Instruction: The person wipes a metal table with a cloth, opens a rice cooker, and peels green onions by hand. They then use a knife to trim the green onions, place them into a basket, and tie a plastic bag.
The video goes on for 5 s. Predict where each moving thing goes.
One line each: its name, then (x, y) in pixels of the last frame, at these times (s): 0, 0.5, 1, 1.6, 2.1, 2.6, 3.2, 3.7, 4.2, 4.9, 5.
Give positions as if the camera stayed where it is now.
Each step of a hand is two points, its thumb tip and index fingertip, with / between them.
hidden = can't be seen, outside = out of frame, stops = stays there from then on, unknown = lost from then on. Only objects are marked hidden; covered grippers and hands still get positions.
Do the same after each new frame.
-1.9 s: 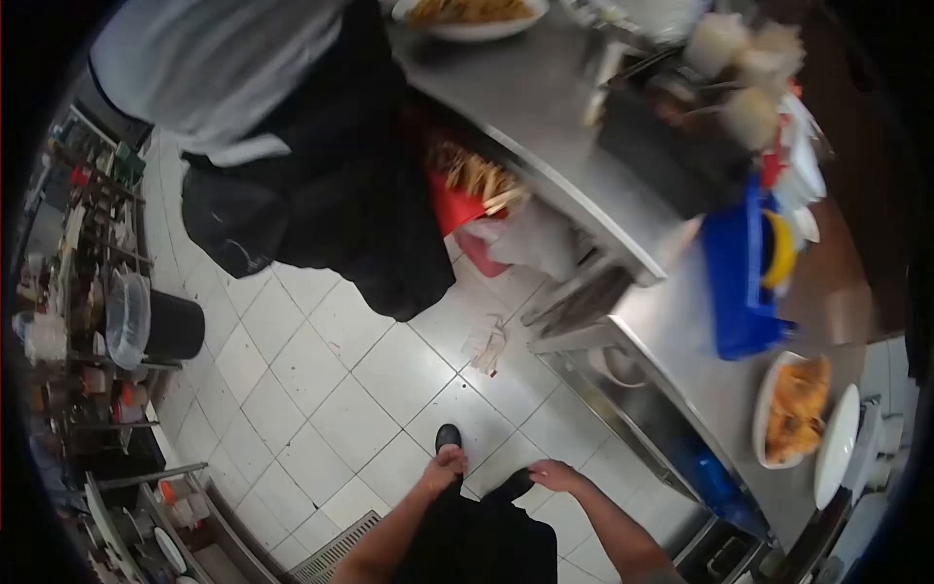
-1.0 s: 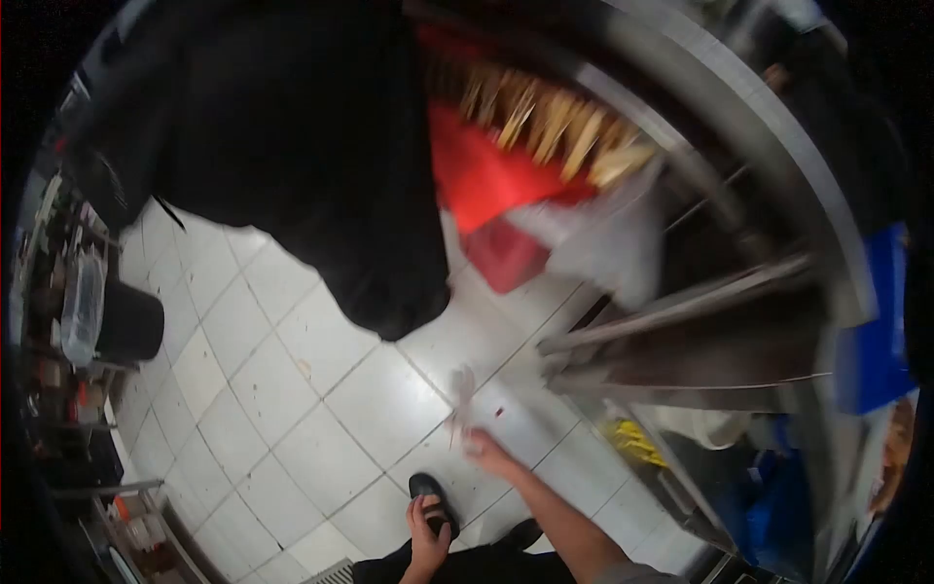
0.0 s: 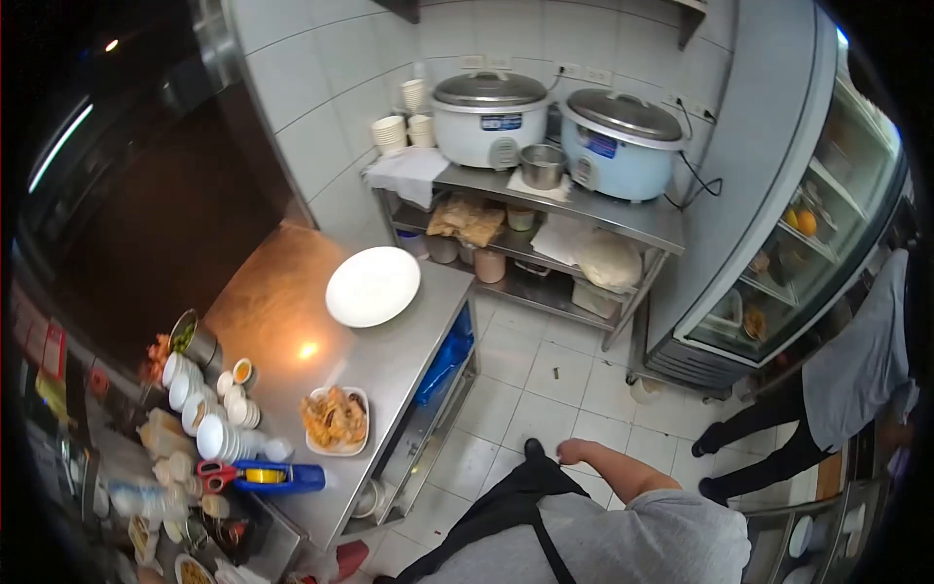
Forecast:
small steel pot with rice paddle: (541, 166) (541, 166) (541, 166) (541, 166) (541, 166) (541, 166) (534, 169) (485, 199) (476, 204) (491, 195) (496, 191)
off-white wiping cloth: (539, 185) (539, 185) (539, 185) (539, 185) (539, 185) (539, 185) (539, 185) (555, 166) (557, 166) (594, 205) (552, 189)

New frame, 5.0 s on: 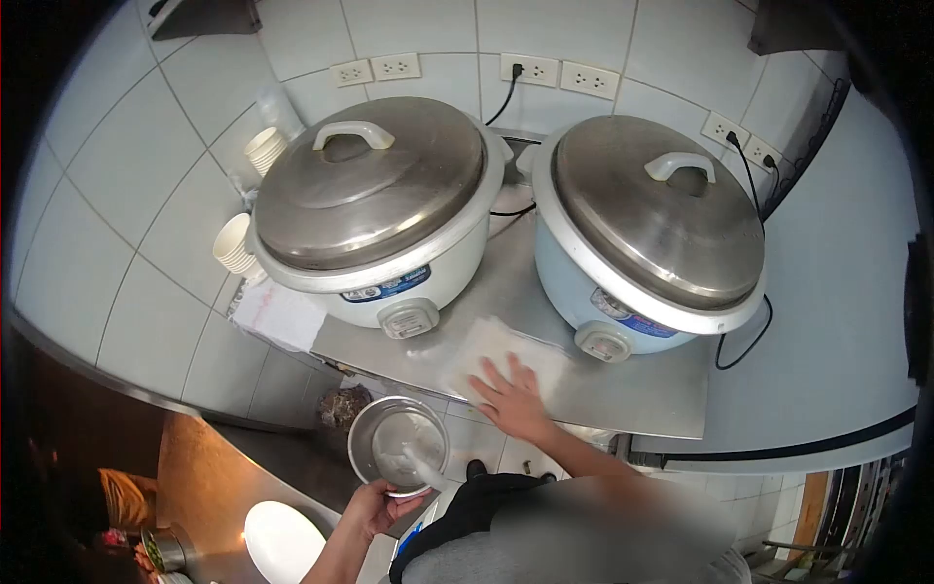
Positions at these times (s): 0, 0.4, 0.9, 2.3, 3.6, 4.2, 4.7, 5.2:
small steel pot with rice paddle: (398, 445) (465, 380) (491, 341) stops
off-white wiping cloth: (505, 366) (473, 348) stops
steel lid of the white rice cooker: (371, 182) (371, 182) (371, 182) (300, 97) (295, 189) (279, 431) stops
left hand: (394, 483)/(413, 482) (458, 424)/(471, 420) (471, 389)/(486, 389) (288, 310)/(271, 301) (286, 310)/(262, 306) (458, 530)/(451, 516) outside outside
right hand: (489, 408)/(482, 378) (550, 372)/(534, 364) (658, 406)/(633, 373) (296, 27)/(328, 27) (302, 147)/(327, 132) (253, 280)/(221, 253) outside outside

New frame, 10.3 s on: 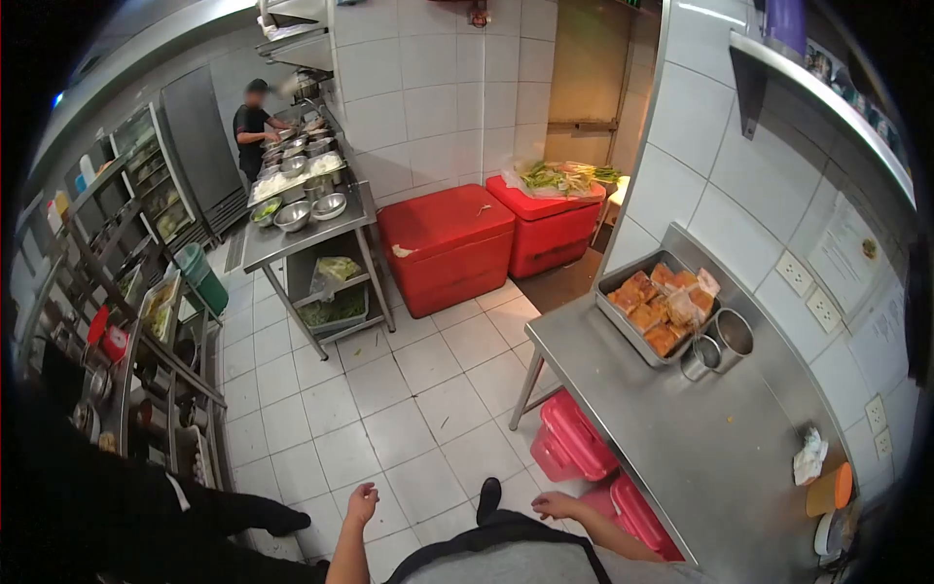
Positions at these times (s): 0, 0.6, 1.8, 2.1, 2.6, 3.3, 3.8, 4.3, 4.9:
thick green onion stalk: hidden hidden hidden hidden hidden hidden hidden (566, 171) (547, 165)
left hand: (375, 496)/(373, 489) (356, 415)/(353, 418) (451, 232)/(449, 235) (525, 186)/(526, 190) (535, 209)/(535, 211) (565, 179)/(565, 178) (570, 173)/(567, 168) (563, 171)/(562, 171) (550, 166)/(543, 167)
right hand: (532, 509)/(532, 506) (491, 320)/(493, 319) (556, 240)/(560, 244) (582, 231)/(585, 236) (618, 216)/(618, 219) (648, 205)/(649, 207) (636, 182)/(635, 185) (650, 195)/(651, 198) (624, 182)/(624, 185)

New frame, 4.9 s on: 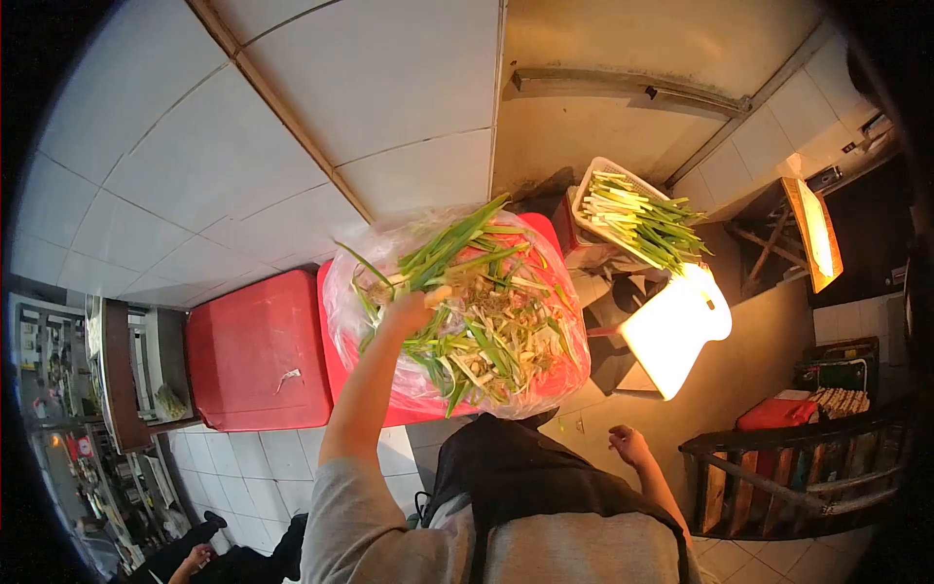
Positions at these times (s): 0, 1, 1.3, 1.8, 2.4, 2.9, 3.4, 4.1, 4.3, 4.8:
thick green onion stalk: (435, 298) (433, 299) (489, 342) (535, 302) (589, 316) (566, 299) (549, 287) (545, 297) (557, 288) (580, 264)
left hand: (433, 313)/(419, 303) (440, 316)/(427, 305) (500, 354)/(489, 348) (549, 347)/(539, 333) (390, 292)/(378, 279) (391, 291)/(379, 282) (377, 293)/(369, 279) (516, 306)/(501, 283) (496, 295)/(493, 277) (498, 255)/(502, 244)
right hand: (613, 438)/(613, 432) (611, 447)/(613, 444) (589, 393)/(584, 391) (548, 319)/(544, 309) (600, 324)/(588, 301) (575, 301)/(565, 287) (565, 299)/(556, 284) (556, 309)/(556, 308) (571, 300)/(572, 302) (593, 278)/(587, 264)

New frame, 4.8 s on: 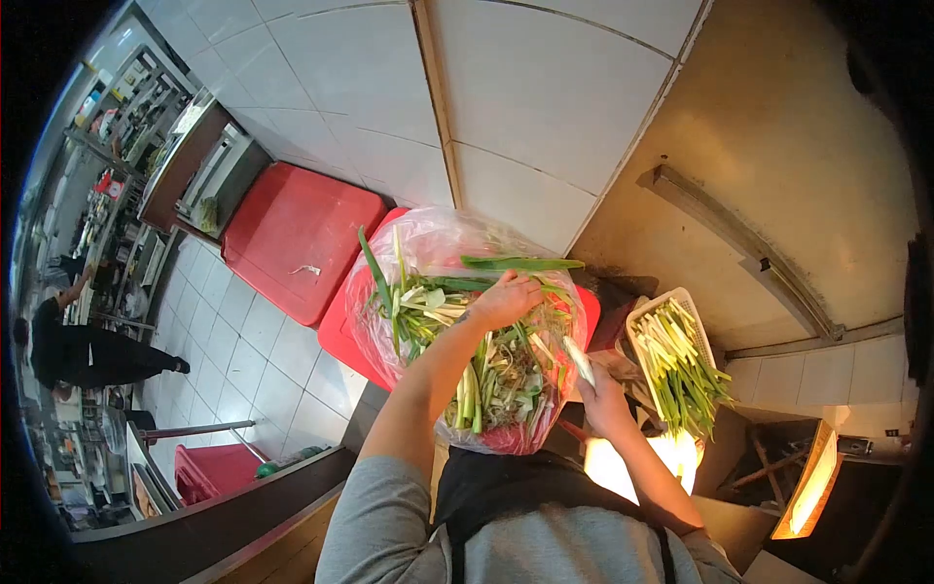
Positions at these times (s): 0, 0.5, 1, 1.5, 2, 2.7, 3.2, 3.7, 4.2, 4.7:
thick green onion stalk: (581, 362) (612, 392) (565, 385) (517, 393) (512, 428) (528, 368) (511, 416) (512, 415) hidden hidden
small bunch of green onion stalks: (468, 397) (468, 397) (471, 401) (437, 366) (410, 380) (478, 389) (496, 403) (490, 414) hidden hidden
left hand: (527, 305)/(537, 299) (484, 289)/(490, 275) (477, 353)/(452, 338) (446, 398)/(439, 385) (424, 415)/(417, 393) (485, 424)/(474, 398) (485, 433)/(477, 406) (414, 474)/(407, 462) (316, 490)/(314, 482) (288, 479)/(290, 474)
right hand: (580, 382)/(586, 367) (616, 413)/(622, 395) (565, 409)/(567, 389) (528, 396)/(519, 388) (516, 424)/(511, 415) (528, 381)/(531, 362) (516, 423)/(522, 416) (568, 418)/(566, 416) (389, 431)/(390, 426) (348, 392)/(354, 387)

